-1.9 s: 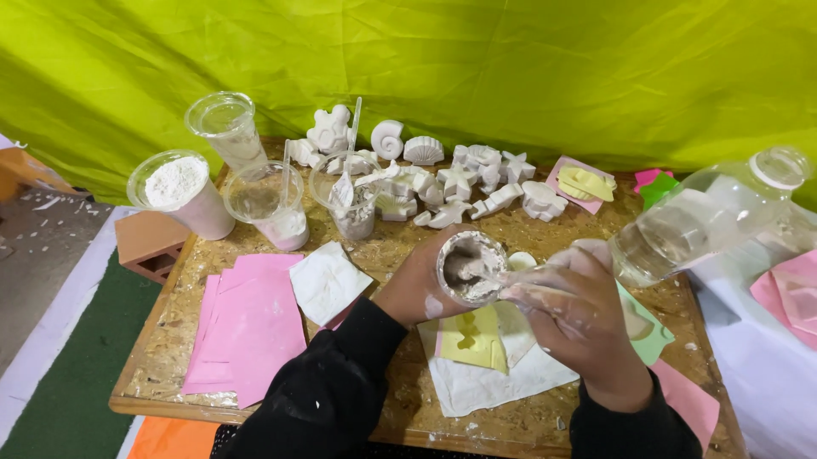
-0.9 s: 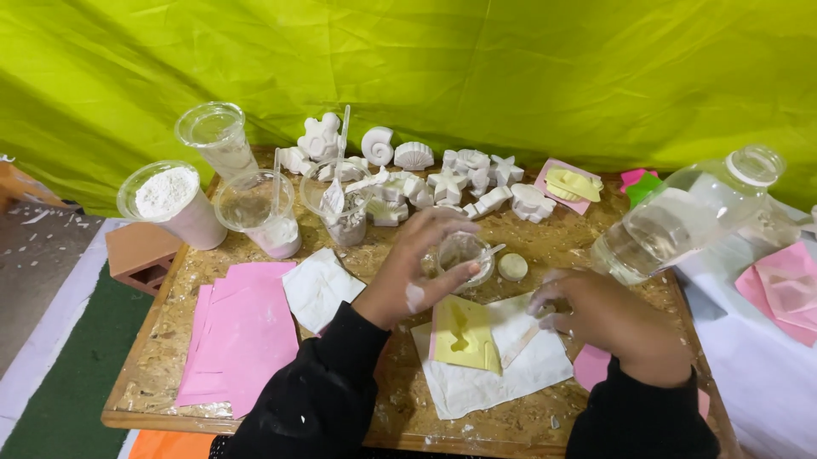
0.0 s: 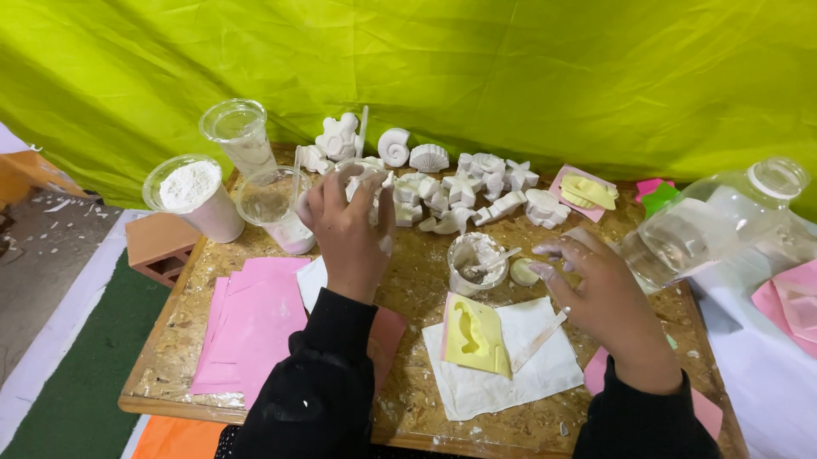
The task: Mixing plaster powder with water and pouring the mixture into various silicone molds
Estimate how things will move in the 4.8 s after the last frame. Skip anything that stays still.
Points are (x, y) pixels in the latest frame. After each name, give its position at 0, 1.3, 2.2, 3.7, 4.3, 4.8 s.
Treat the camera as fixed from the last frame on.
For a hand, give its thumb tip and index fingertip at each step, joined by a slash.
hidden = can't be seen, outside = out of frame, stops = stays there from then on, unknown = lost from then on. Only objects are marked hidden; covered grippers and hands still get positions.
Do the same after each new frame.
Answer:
plaster-coated stick: hidden (553, 263) (505, 270) (510, 261) (542, 250) (513, 252)
left hand: (383, 190)/(383, 181) (486, 244)/(488, 229) (475, 225)/(474, 223) (471, 233)/(472, 235) (451, 227)/(456, 234) (456, 234)/(459, 239)
right hand: (541, 273)/(535, 252) (545, 282)/(593, 234) (495, 278)/(500, 267) (498, 269)/(515, 250) (533, 263)/(564, 244) (496, 264)/(515, 242)

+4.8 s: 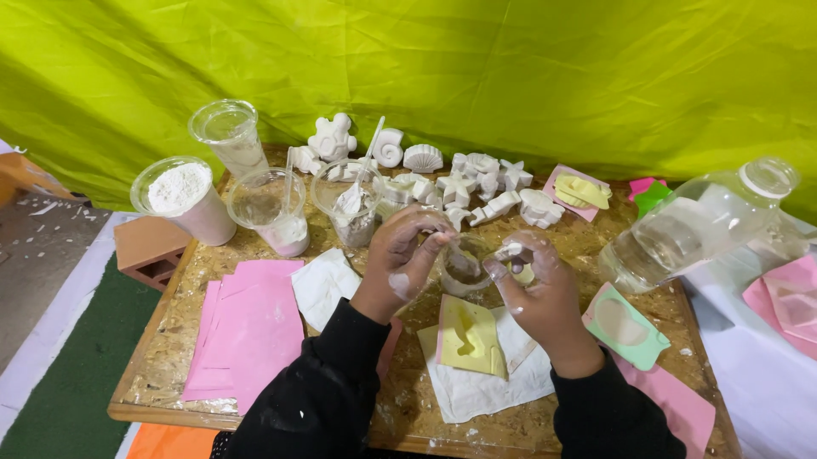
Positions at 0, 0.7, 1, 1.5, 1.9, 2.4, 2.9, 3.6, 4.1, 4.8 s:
plaster-coated stick: (508, 252) (543, 238) (428, 159) (355, 164) stops
clear plastic water bottle: (694, 226) (694, 226) (694, 226) (694, 226) (704, 221) (625, 225) (586, 228) (596, 224) (594, 224) (649, 219)
left hand: (451, 235)/(454, 239) (453, 224)/(453, 220) (455, 234)/(461, 206) (483, 302)/(470, 216) (489, 295)/(480, 226) (495, 295)/(482, 217) (495, 298)/(478, 215) (495, 292)/(482, 215) (495, 293)/(482, 216) (487, 296)/(491, 216)
right hand: (491, 265)/(509, 242) (540, 249)/(586, 231) (431, 173)/(447, 143) (521, 128)/(569, 84) (640, 204)/(792, 210) (577, 235)/(659, 188) (544, 246)/(563, 215) (549, 232)/(549, 215) (550, 230)/(546, 215) (600, 218)/(694, 179)

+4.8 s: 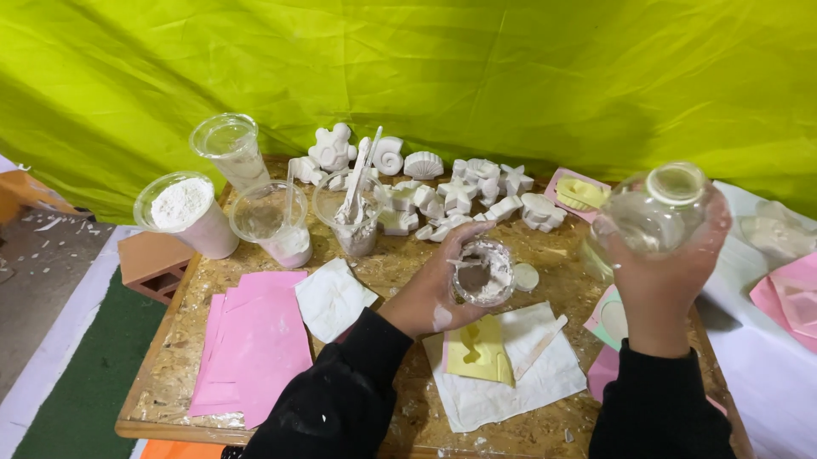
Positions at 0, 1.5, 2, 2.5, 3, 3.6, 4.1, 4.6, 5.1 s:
plaster-coated stirring spoon: (465, 264) (498, 288) (499, 289) (505, 288) (507, 291) (499, 294) (502, 293) (498, 280) (504, 271)
clear plastic water bottle: (651, 223) (671, 219) stops
left hand: (491, 305)/(492, 224) (495, 312)/(496, 235) (491, 314)/(494, 228) (498, 305)/(489, 220) (503, 312)/(487, 222) (498, 312)/(488, 224) (502, 318)/(499, 228) (501, 309)/(483, 216) (505, 317)/(506, 244)
right hand: (602, 222)/(696, 182) (508, 291)/(493, 292) (516, 287)/(495, 288) (525, 292)/(526, 290) (500, 295)/(493, 294) (510, 302)/(496, 301) (508, 291)/(496, 296) (511, 287)/(501, 284) (517, 283)/(507, 278)

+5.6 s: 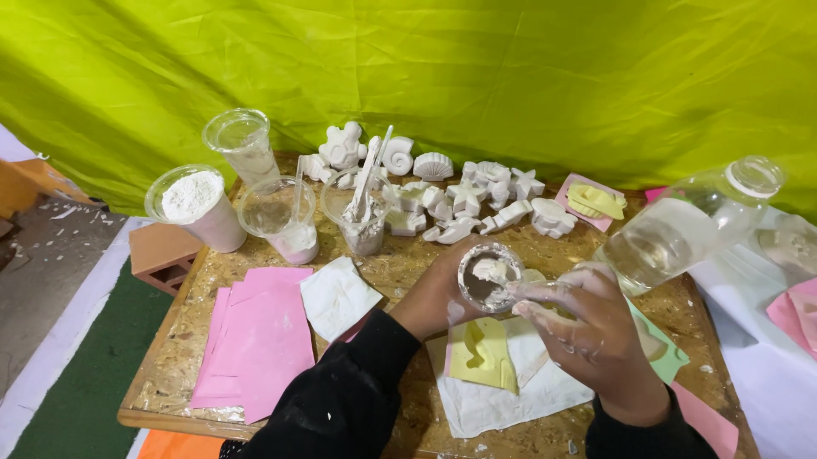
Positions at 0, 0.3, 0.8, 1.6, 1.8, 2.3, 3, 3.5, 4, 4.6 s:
small plaster mixing cup: (490, 277) (488, 274) (491, 276) (495, 280) (498, 278) (496, 282) (496, 283) (494, 282) (496, 290) (503, 292)
plaster-coated stirring spoon: (506, 279) (508, 277) (513, 277) (502, 295) (502, 291) (502, 293) (502, 297) (507, 286) (514, 288) (533, 289)
left hand: (508, 315)/(506, 252) (509, 305)/(501, 245) (507, 308)/(501, 246) (510, 309)/(508, 253) (514, 308)/(512, 257) (510, 312)/(505, 257) (509, 315)/(508, 254) (511, 317)/(508, 253) (502, 323)/(506, 256) (510, 326)/(516, 267)
right hand: (530, 316)/(526, 318) (526, 299)/(525, 305) (540, 305)/(531, 311) (520, 298)/(501, 300) (524, 297)/(507, 293) (512, 294)/(503, 299) (532, 301)/(511, 301) (530, 299)/(519, 300) (524, 295)/(510, 295) (536, 293)/(541, 283)

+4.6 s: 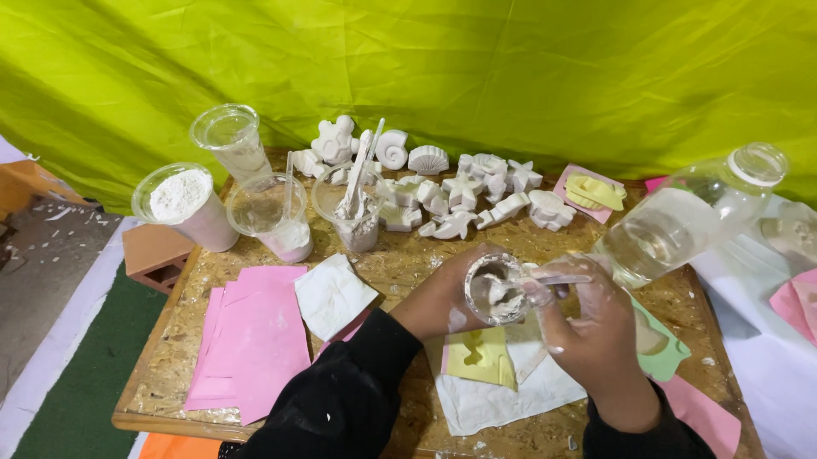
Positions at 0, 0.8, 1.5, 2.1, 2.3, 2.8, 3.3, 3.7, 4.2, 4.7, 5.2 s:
plaster-coated stirring spoon: (530, 283) (504, 289) (498, 282) (508, 271) stops
clear cup with a little plaster powder: (272, 219) (272, 219) (272, 219) (272, 219) (269, 219) (267, 196) (472, 297) (478, 300) (479, 293) (453, 270) (429, 252)
clear plastic spoon: (288, 193) (288, 193) (288, 193) (288, 193) (288, 193) (281, 157) (501, 304) (497, 305) (509, 291) (533, 258) (532, 264)
left hand: (507, 322)/(512, 261) (503, 320)/(507, 274) (429, 286)/(422, 236) (298, 204)/(242, 178) (321, 218)/(192, 159) (324, 206)/(204, 174) (482, 338)/(464, 266) (481, 311)/(492, 282) (484, 329)/(486, 258) (459, 307)/(450, 211) (437, 293)/(418, 195)
right hand: (532, 288)/(538, 277) (511, 292)/(500, 283) (505, 283)/(500, 276) (509, 271)/(535, 226) (523, 269)/(559, 226) (565, 272)/(593, 243) (518, 326)/(520, 293) (506, 320)/(492, 311) (525, 299)/(527, 287) (607, 252)/(604, 246) (576, 280)/(570, 267)

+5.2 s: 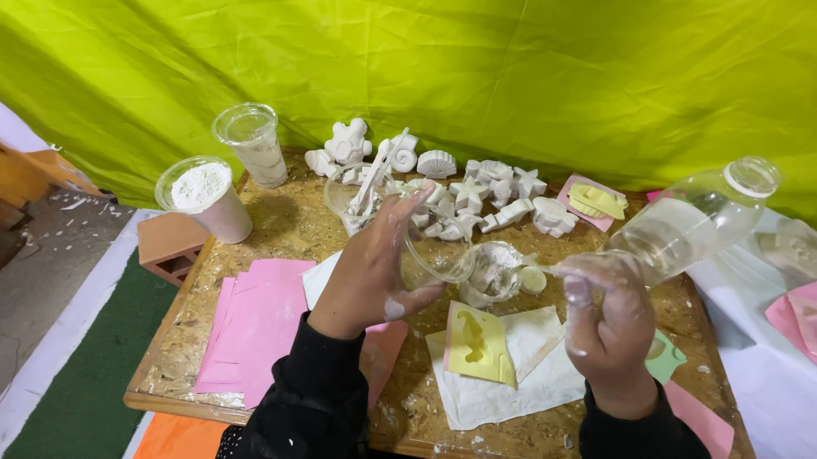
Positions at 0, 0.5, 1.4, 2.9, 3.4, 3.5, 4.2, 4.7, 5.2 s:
plaster-coated stirring spoon: (511, 266) (511, 266) (511, 266) (511, 266) (511, 266) (511, 266) (509, 296) (499, 291) (494, 294)
clear cup with a little plaster powder: (437, 249) (444, 259) (443, 252) (280, 196) (294, 208) stops
clear plastic spoon: (534, 265) (556, 273) (551, 258) hidden hidden hidden hidden hidden hidden
left hand: (442, 287)/(430, 192) (444, 305)/(452, 206) (444, 297)/(441, 197) (316, 195)/(234, 155) (339, 221)/(226, 158) (342, 223)/(230, 156) (481, 317)/(489, 249) (486, 300)/(488, 249) (488, 306)/(494, 266)
right hand: (575, 279)/(570, 267) (606, 304)/(597, 296) (629, 262)/(622, 256) (476, 296)/(529, 211) (480, 301)/(531, 223) (485, 302)/(533, 230) (497, 319)/(506, 285) (517, 303)/(499, 285) (514, 310)/(497, 296)

